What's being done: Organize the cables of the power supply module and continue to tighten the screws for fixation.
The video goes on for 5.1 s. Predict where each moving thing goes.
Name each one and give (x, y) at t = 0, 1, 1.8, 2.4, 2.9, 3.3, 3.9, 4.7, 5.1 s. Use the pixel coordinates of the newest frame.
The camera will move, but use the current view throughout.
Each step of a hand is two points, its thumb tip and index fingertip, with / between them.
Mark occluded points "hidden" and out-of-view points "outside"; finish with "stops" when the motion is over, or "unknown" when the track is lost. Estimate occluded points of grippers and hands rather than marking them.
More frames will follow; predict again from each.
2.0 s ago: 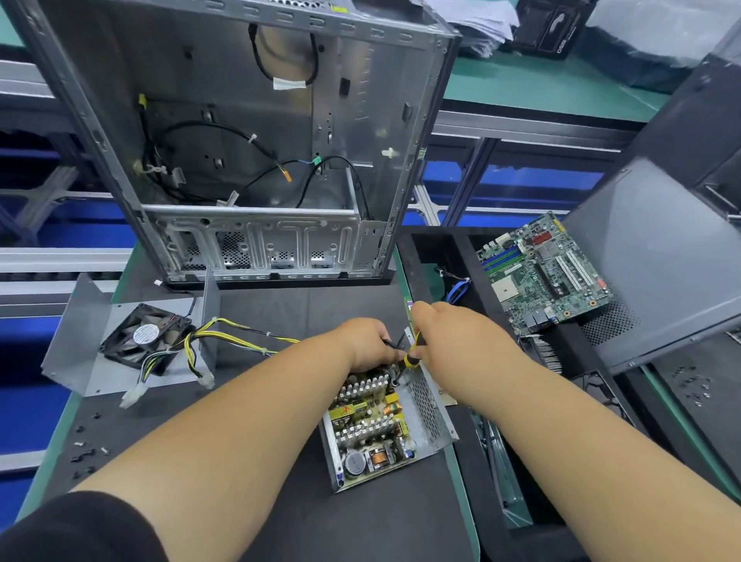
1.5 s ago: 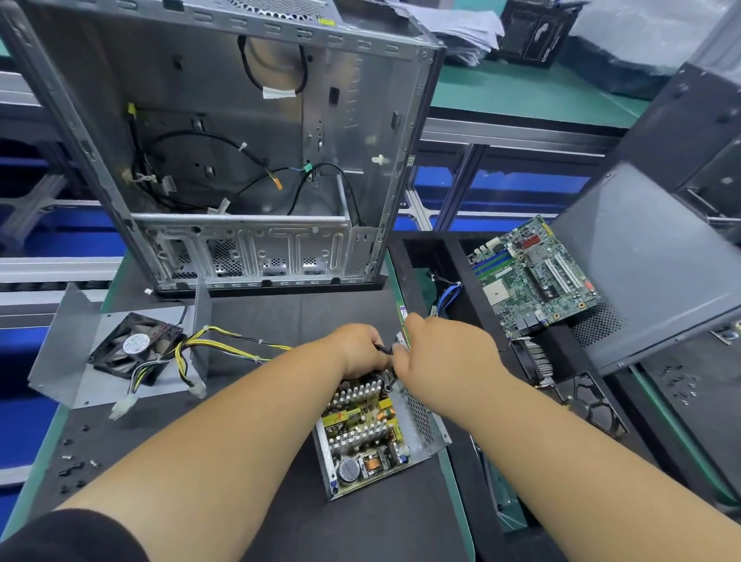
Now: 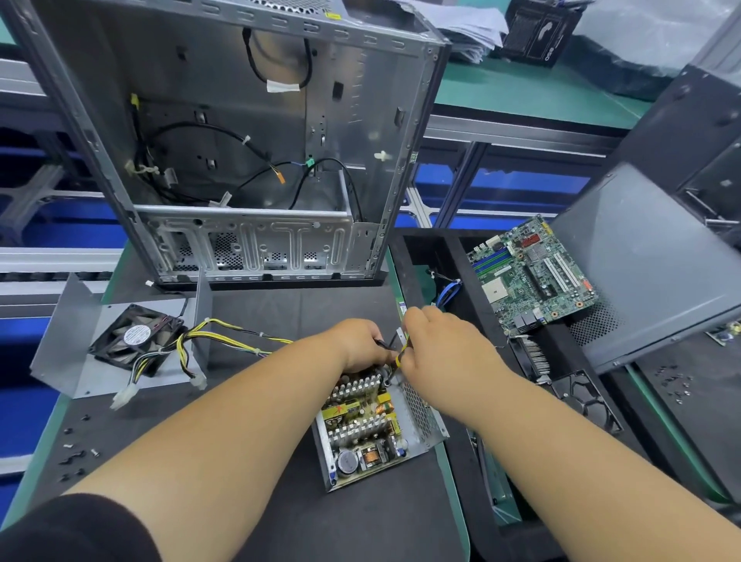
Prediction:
yellow and black screwdriver: (402, 353) (407, 358) (446, 336) (297, 331) (174, 332) (161, 331) (177, 338) (328, 332) (453, 334)
small black screw: hidden hidden hidden hidden hidden hidden (94, 405) (238, 349) (355, 331)
left hand: (393, 357)/(377, 358) (397, 354)/(376, 357) (382, 307)/(383, 307) (163, 390)/(177, 388) (19, 422)/(31, 416) (75, 412)/(79, 403) (114, 400)/(109, 411) (230, 344)/(221, 339) (347, 336)/(346, 328)
right hand: (403, 341)/(411, 329) (416, 347)/(426, 339) (457, 328)/(463, 332) (312, 362)/(301, 339) (177, 362)/(167, 345) (166, 357)/(155, 342) (188, 354)/(173, 342) (351, 329)/(337, 320) (472, 330)/(468, 329)

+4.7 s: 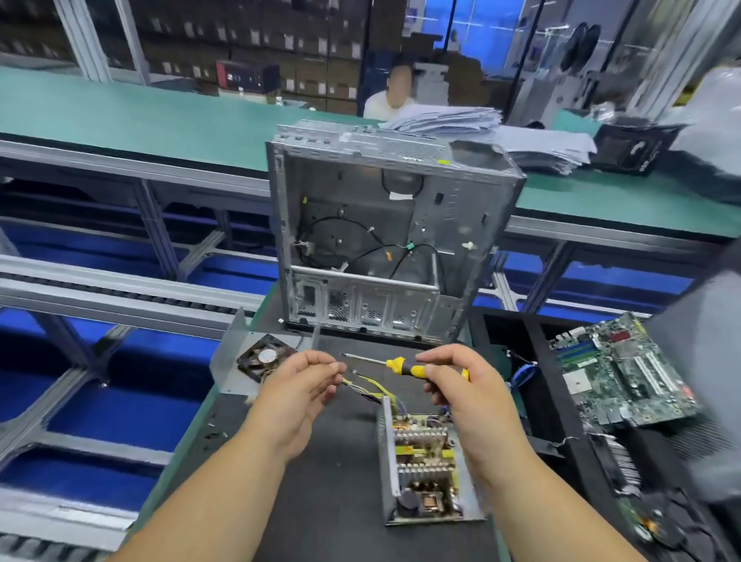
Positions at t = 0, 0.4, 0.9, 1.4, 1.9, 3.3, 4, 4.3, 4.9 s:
yellow and black screwdriver: (409, 367) (509, 390) (561, 398) (551, 389) (558, 393) (510, 379) (510, 376) (509, 374) (490, 368)
yellow and black power supply cable bundle: (365, 386) (365, 386) (365, 386) (365, 386) (365, 386) (349, 376) (390, 365) (377, 374) (376, 363)
small black screw: (342, 372) (428, 376) (471, 386) (469, 381) (475, 388) (450, 370) (449, 360) (450, 358) (445, 337)
left hand: (337, 367)/(332, 362) (421, 378)/(421, 371) (467, 390)/(470, 384) (467, 388)/(464, 379) (469, 392)/(473, 384) (354, 369)/(327, 351) (414, 339)/(405, 323) (397, 356)/(368, 325) (384, 416)/(376, 406)
right hand: (426, 369)/(416, 359) (527, 391)/(522, 387) (583, 398)/(571, 393) (577, 389)/(557, 385) (577, 390)/(567, 390) (532, 376)/(515, 376) (527, 376)/(520, 376) (527, 374)/(518, 376) (510, 373)/(497, 372)

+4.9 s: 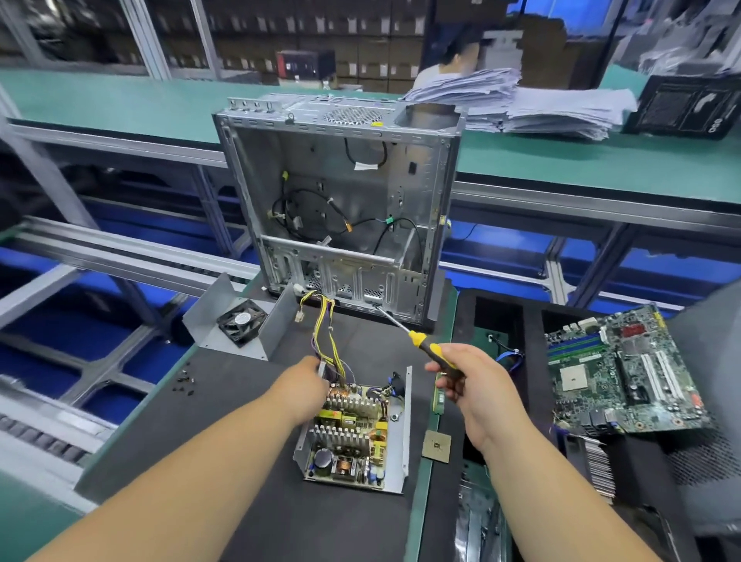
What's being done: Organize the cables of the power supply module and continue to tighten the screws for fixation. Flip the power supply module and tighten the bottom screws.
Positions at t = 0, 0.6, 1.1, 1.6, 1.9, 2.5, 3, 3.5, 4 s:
yellow and black screwdriver: (423, 343) (446, 354) (415, 355) (398, 340) (388, 347) (379, 337) (417, 359) (404, 343) (401, 348)
open metal power supply module: (354, 435) (330, 432) (313, 427) (318, 426) (324, 428) (323, 408) (339, 378) stops
yellow and black power supply cable bundle: (323, 330) (371, 340) (372, 339) (373, 337) (366, 326) (346, 338) hidden hidden hidden
small black screw: (377, 307) (415, 305) hidden hidden hidden (347, 302) (402, 306) (398, 286) (397, 291)
left hand: (320, 380)/(320, 372) (337, 373)/(367, 367) (327, 374)/(347, 354) (286, 441)/(285, 427) (288, 467)/(293, 456) (314, 366)/(311, 375) (363, 357)/(362, 340) (360, 357)/(368, 340) (364, 355)/(366, 350)
right hand: (441, 350)/(431, 348) (457, 367)/(445, 362) (401, 375)/(400, 373) (378, 357)/(384, 360) (373, 360)/(380, 362) (373, 348)/(386, 352) (401, 372)/(400, 378) (379, 370)/(382, 363) (377, 369)/(382, 361)

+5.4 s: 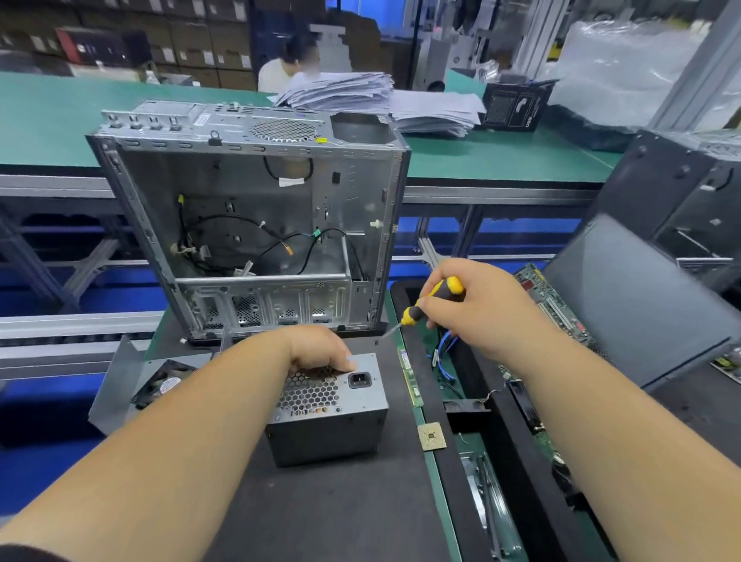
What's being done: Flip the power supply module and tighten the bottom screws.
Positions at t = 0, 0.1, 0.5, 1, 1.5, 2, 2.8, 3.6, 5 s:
yellow and black screwdriver: (418, 312) (414, 323) (401, 337) (394, 335) (382, 336) stops
small black screw: (376, 343) (379, 363) (373, 380) stops
left hand: (353, 364)/(337, 371) (351, 366)/(334, 369) (354, 364)/(336, 372) (355, 365)/(342, 377) (355, 367)/(343, 372) (354, 366)/(335, 368) (355, 365)/(341, 369) (354, 366)/(343, 368) (348, 375)/(354, 384)
right hand: (425, 301)/(426, 302) (419, 309)/(424, 312) (401, 326)/(407, 325) (394, 324)/(399, 321) (384, 322)/(390, 317) (390, 321)/(382, 315) (359, 300)/(385, 307) (368, 298)/(358, 273) (357, 301)/(374, 297)

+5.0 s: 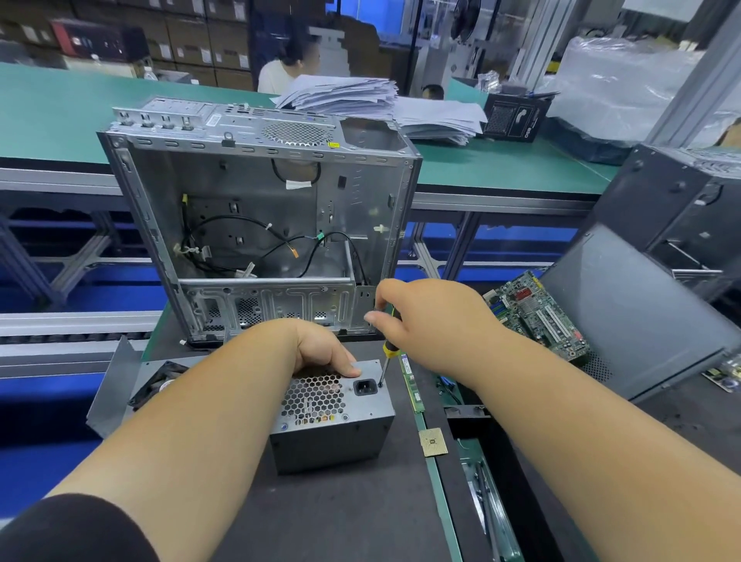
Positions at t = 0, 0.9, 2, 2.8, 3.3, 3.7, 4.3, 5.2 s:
right hand: (369, 307)/(384, 303) (374, 311)/(390, 304) (374, 313)/(381, 291) (374, 310)/(371, 291) (368, 309)/(381, 307) (370, 309)/(381, 301) (386, 315)/(371, 289) (382, 309)/(367, 280)

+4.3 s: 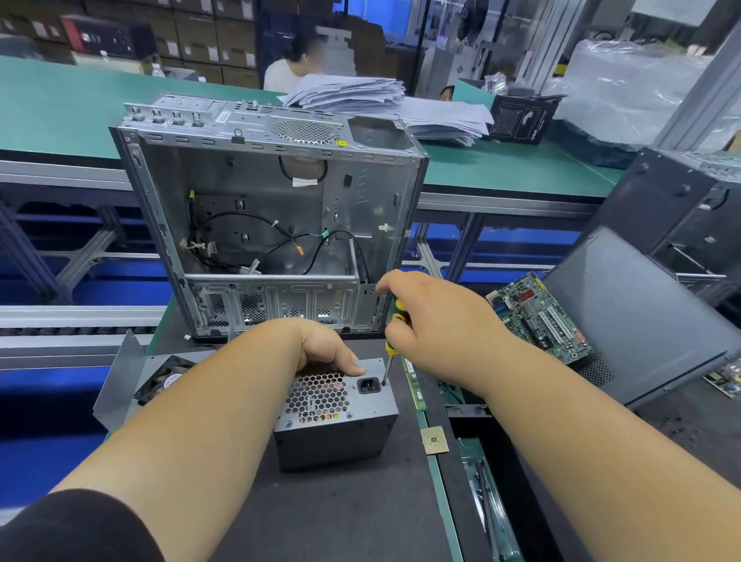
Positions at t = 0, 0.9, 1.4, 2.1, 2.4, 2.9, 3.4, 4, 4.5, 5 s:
yellow and black screwdriver: (393, 341) (396, 338) (393, 341) (401, 318) (321, 317) (163, 365) (125, 398) (127, 382) (249, 356) (398, 339)
small black screw: hidden hidden hidden hidden hidden hidden hidden (56, 445) (174, 392) (317, 372)
left hand: (358, 377)/(363, 387) (356, 380)/(361, 386) (355, 380)/(360, 385) (359, 365)/(365, 342) (242, 353)/(253, 335) (45, 518)/(63, 501) (94, 520)/(97, 507) (55, 441)/(47, 440) (169, 400)/(172, 393) (314, 381)/(316, 375)
right hand: (391, 313)/(376, 287) (387, 306)/(373, 277) (382, 314)/(405, 313) (410, 291)/(415, 303) (354, 298)/(342, 303) (208, 341)/(183, 348) (166, 375)/(144, 382) (144, 353)/(147, 362) (282, 321)/(275, 334) (422, 316)/(416, 321)

